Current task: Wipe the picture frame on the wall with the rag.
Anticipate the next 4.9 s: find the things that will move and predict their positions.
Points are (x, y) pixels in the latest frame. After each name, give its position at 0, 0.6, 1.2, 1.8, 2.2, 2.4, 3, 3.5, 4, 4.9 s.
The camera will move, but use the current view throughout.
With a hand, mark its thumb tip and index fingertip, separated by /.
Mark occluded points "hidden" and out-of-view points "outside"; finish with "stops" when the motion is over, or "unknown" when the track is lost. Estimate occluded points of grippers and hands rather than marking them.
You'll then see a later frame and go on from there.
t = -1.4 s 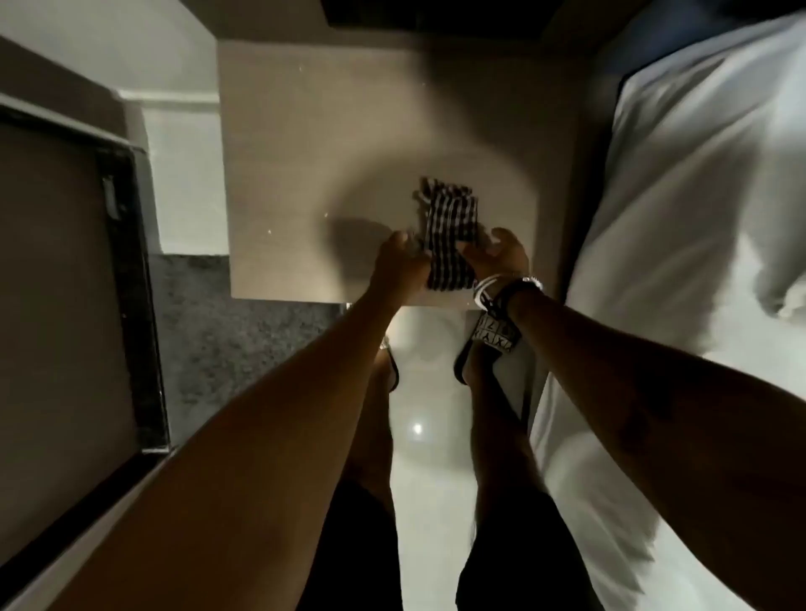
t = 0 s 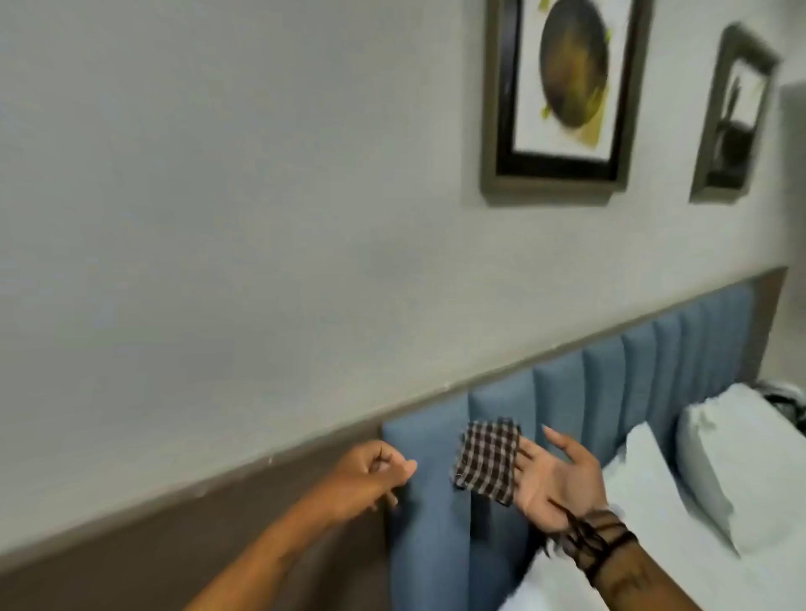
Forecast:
black and white checkered rag: (487, 461) (560, 157) (527, 55) (514, 171) (521, 60) (525, 54) (513, 188) (597, 188) (508, 136) (487, 179)
left hand: (411, 469)/(403, 474) (488, 154)/(495, 71) (531, 26)/(504, 11) (536, 16)/outside (546, 13)/outside (546, 11)/outside (502, 119)/(507, 3) (494, 120)/(509, 0) (534, 49)/outside (490, 122)/(450, 109)
right hand: (539, 433)/(498, 434) (527, 149)/(523, 148) (473, 59)/(499, 26) (483, 209)/(491, 170) (484, 79)/(488, 61) (479, 67)/(493, 43) (497, 227)/(496, 200) (572, 167)/(565, 193) (481, 145)/(480, 130) (490, 165)/(491, 170)

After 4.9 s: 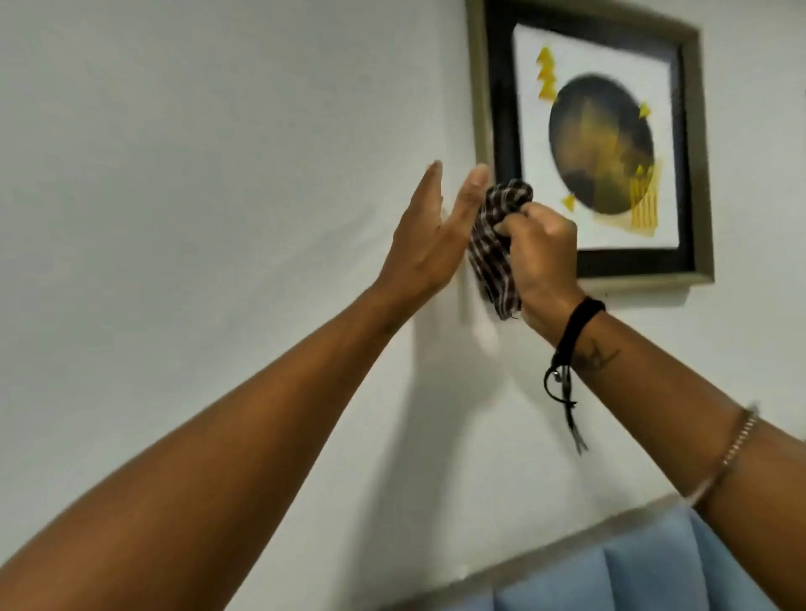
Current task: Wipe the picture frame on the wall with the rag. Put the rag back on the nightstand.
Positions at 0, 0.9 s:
black and white checkered rag: (497, 246) outside
left hand: (484, 170)/(441, 161) outside
right hand: (502, 226)/(500, 233) outside

